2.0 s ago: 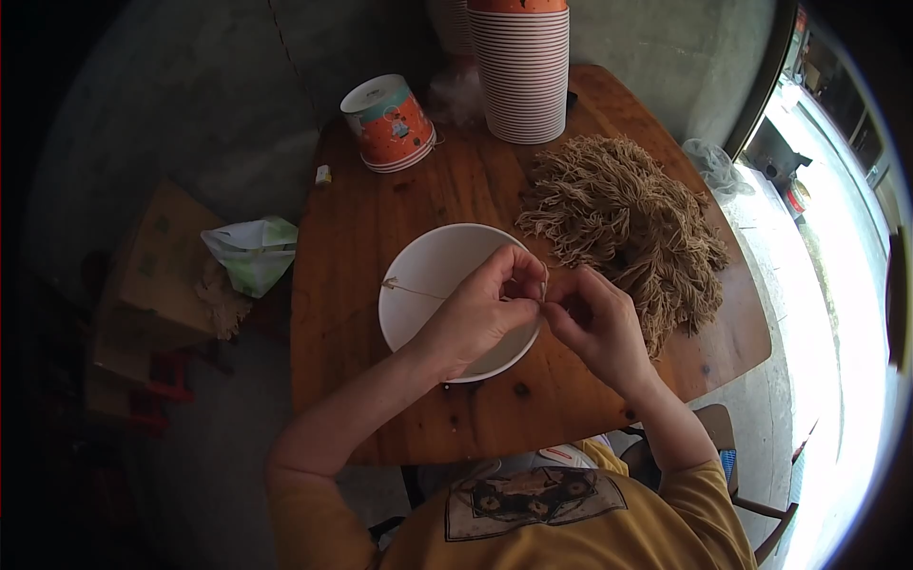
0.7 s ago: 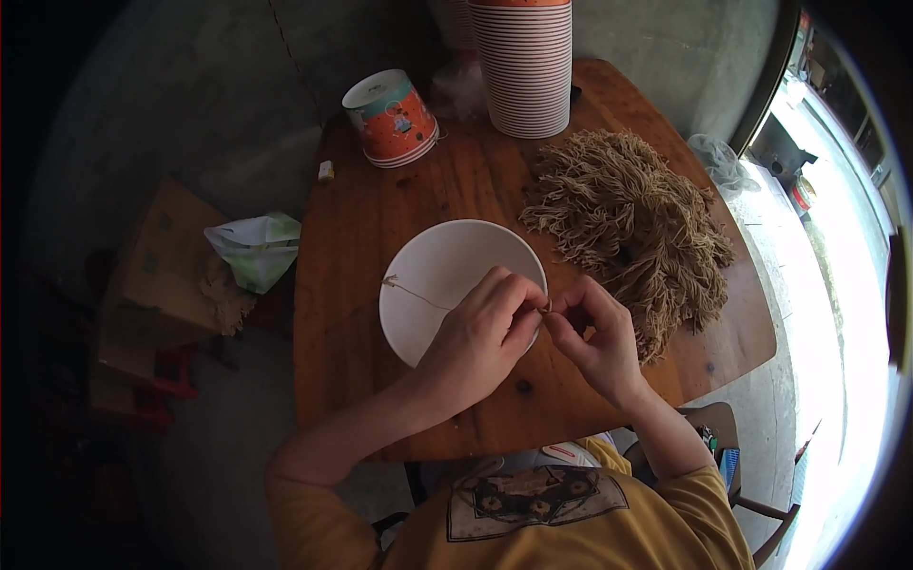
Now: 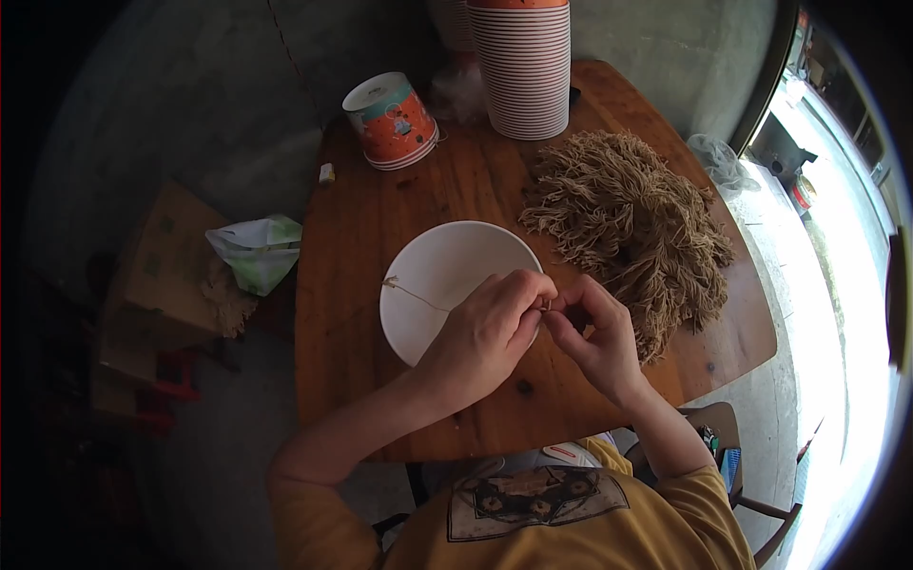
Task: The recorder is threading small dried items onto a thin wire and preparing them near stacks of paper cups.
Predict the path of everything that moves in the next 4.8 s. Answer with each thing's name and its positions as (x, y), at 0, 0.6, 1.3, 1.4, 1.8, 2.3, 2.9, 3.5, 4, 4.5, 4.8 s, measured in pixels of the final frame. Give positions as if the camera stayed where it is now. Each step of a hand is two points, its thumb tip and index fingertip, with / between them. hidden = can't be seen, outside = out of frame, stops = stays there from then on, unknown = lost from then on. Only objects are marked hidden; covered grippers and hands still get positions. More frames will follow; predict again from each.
left hand: (538, 315)/(544, 294) (538, 304)/(537, 280) (538, 300)/(536, 276) (538, 300)/(536, 276) (546, 310)/(548, 280) (543, 307)/(543, 279) (541, 308)/(534, 283) (536, 324)/(528, 319) (525, 328)/(520, 323) (519, 328)/(518, 318) (529, 332)/(524, 323)

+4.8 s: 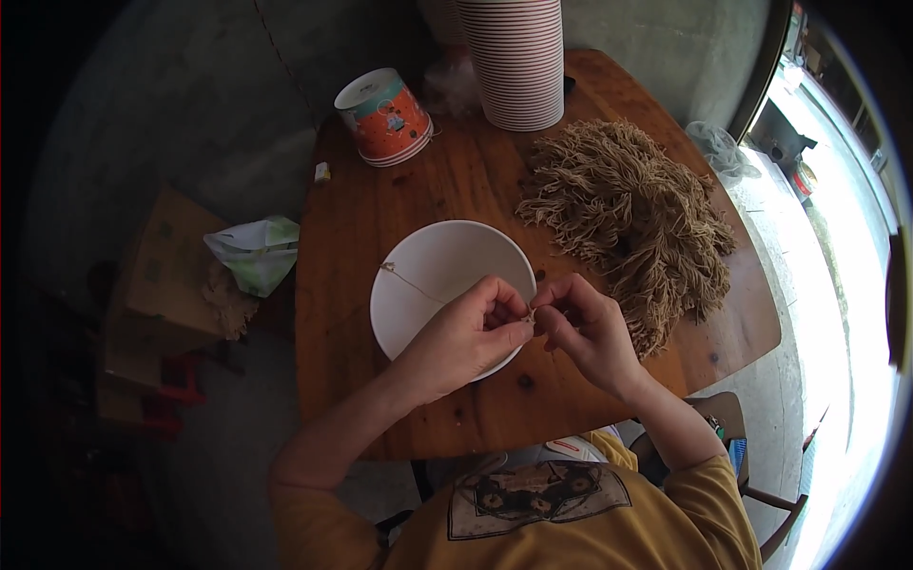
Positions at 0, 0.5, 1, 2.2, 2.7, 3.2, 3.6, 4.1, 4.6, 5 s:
left hand: (527, 326)/(523, 317) (520, 325)/(518, 320) (521, 326)/(521, 323) (519, 323)/(522, 314) (513, 322)/(518, 317) (520, 315)/(523, 313) (518, 307)/(523, 313) (525, 312)/(522, 320) (526, 330)/(521, 330) (519, 327)/(521, 326)
right hand: (541, 312)/(540, 305) (539, 315)/(540, 306) (544, 317)/(538, 305) (540, 317)/(541, 309) (544, 314)/(544, 308) (545, 304)/(545, 300) (547, 303)/(543, 301) (544, 314)/(543, 310) (543, 322)/(544, 316) (541, 331)/(543, 323)

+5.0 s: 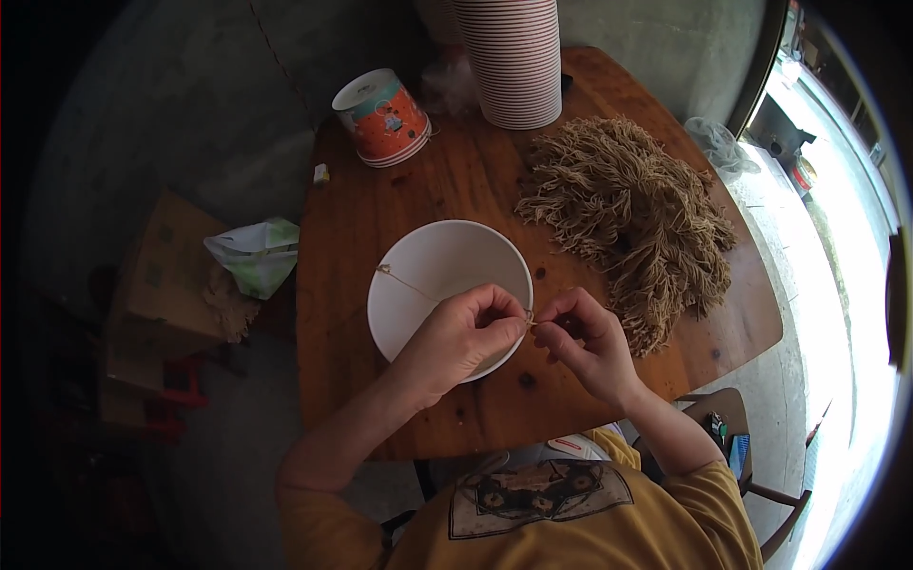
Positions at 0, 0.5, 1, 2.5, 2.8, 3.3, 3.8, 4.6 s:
left hand: (520, 326)/(521, 325) (521, 323)/(524, 327) (527, 314)/(523, 316) (520, 307)/(524, 293) (526, 307)/(526, 303) (527, 317)/(518, 308) (531, 313)/(523, 308) (520, 328)/(513, 314)
right hand: (542, 330)/(544, 322) (539, 327)/(544, 318) (540, 319)/(542, 316) (542, 315)/(544, 301) (543, 314)/(548, 302) (546, 320)/(552, 306) (547, 319)/(554, 311) (540, 324)/(547, 315)

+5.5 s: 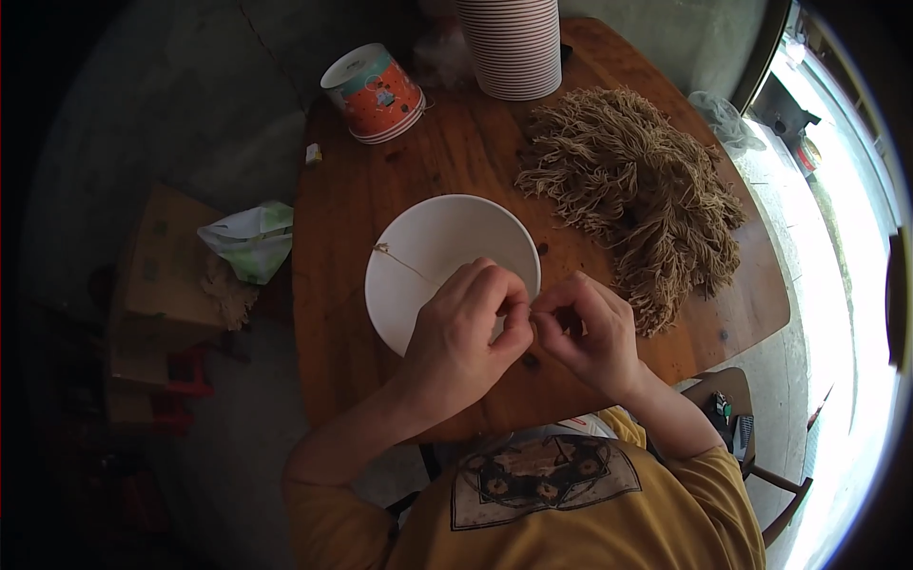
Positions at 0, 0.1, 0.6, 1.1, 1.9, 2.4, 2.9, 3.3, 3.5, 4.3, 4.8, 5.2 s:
left hand: (520, 311)/(513, 302) (519, 312)/(509, 303) (521, 313)/(513, 301) (525, 310)/(517, 298) (525, 304)/(517, 295) (527, 303)/(519, 299) (531, 297)/(519, 290) stops
right hand: (541, 317)/(549, 312) (540, 319)/(547, 308) (542, 312)/(550, 304) (542, 310)/(550, 303) (543, 306)/(549, 298) (543, 305)/(548, 298) (549, 298)/(556, 288) (549, 298)/(552, 295) (546, 300)/(551, 292) (541, 301)/(547, 299) (539, 302)/(544, 298) (549, 296)/(555, 283)

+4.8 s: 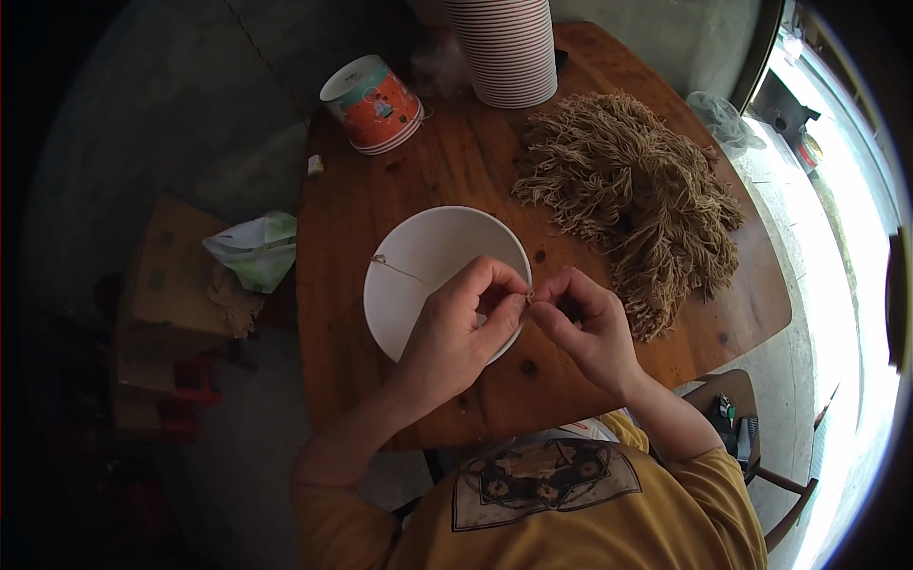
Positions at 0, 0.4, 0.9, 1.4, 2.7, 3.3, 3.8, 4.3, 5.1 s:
left hand: (520, 302)/(516, 291) (521, 301)/(518, 295) (521, 299)/(522, 295) (524, 311)/(522, 296) (513, 289)/(516, 292) (504, 291)/(506, 294) (515, 305)/(511, 296) stops
right hand: (534, 310)/(540, 305) (544, 303)/(549, 290) (543, 304)/(551, 297) (544, 306)/(550, 299) (546, 296)/(553, 290) (531, 313)/(542, 307) (533, 315)/(544, 309) (540, 305)/(546, 294) (541, 305)/(549, 294)

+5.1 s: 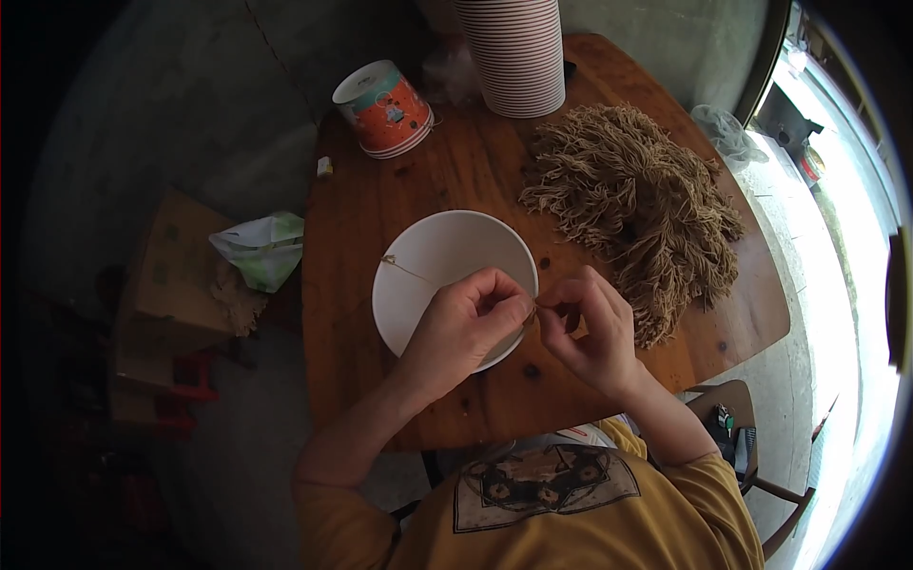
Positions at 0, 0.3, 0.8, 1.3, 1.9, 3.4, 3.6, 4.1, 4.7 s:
thin tan twine string: (429, 282) (429, 284) (430, 282) (430, 282) (430, 285) (427, 281) (418, 275) (482, 313) (511, 283)
left hand: (525, 303)/(525, 305) (524, 304)/(526, 304) (525, 302)/(526, 305) (531, 302)/(526, 290) (528, 297)/(529, 300) (518, 295)/(521, 297) (516, 289)/(516, 290) (511, 257)/(501, 265) (529, 285)/(532, 262)
right hand: (546, 309)/(554, 297) (547, 310)/(555, 302) (549, 307)/(555, 300) (557, 294)/(552, 297) (554, 294)/(556, 285) (557, 311)/(559, 305) (537, 322)/(541, 312) (531, 311)/(536, 297) (566, 263)/(557, 259)

